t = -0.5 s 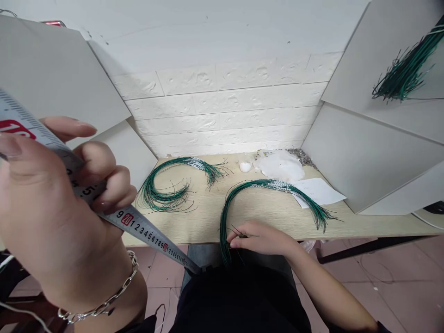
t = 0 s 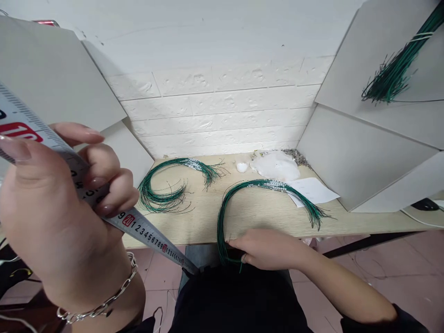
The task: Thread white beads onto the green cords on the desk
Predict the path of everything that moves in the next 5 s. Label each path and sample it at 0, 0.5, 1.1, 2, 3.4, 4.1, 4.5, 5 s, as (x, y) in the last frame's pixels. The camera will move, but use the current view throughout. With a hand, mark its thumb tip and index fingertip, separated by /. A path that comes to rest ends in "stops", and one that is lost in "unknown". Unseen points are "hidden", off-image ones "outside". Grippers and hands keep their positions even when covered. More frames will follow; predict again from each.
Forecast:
steel tape measure: hidden hidden (87, 173) (93, 172) (94, 175) (82, 138) (98, 130) (80, 129)
green cord strand with white beads: (241, 265) (239, 219) (189, 185) (169, 193) (161, 144) (145, 116) (112, 128) (115, 118)
right hand: (246, 264)/(230, 252) (227, 232)/(251, 242) (117, 266)/(186, 217) (130, 238)/(168, 219) (166, 150)/(176, 164) unknown

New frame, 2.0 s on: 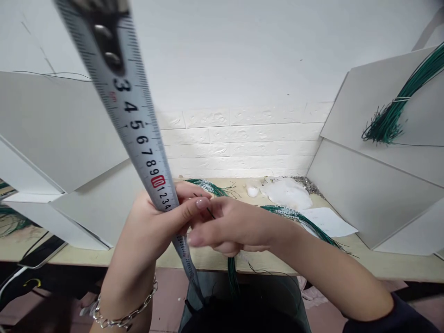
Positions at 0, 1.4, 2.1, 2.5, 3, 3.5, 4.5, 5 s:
steel tape measure: (162, 194) (166, 197) (170, 175) (180, 171) (175, 172) (173, 174) (184, 175) (185, 175)
green cord strand with white beads: (210, 213) (205, 176) (212, 167) (190, 171) (192, 166) (197, 167) stops
left hand: (205, 201)/(206, 202) (160, 152)/(172, 137) (149, 40)/(164, 55) (178, 67)/(179, 76) (169, 56)/(175, 71) (166, 65)/(164, 88) (183, 59)/(175, 87) (186, 60)/(175, 87)
right hand: (187, 243)/(208, 233) (209, 181)/(213, 191) (178, 97)/(179, 109) (164, 79)/(171, 98) (158, 65)/(166, 92) (160, 69)/(165, 92) (180, 64)/(176, 92) (183, 69)/(179, 93)

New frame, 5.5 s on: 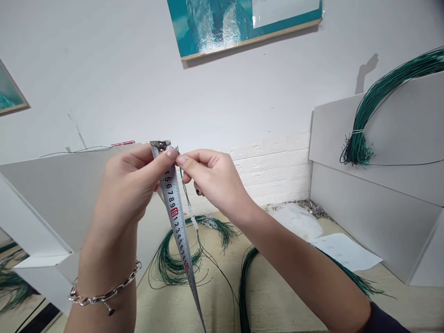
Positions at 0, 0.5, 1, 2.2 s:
left hand: (177, 154)/(169, 169) (175, 149)/(179, 150) (174, 150)/(183, 151) (174, 145)/(183, 152)

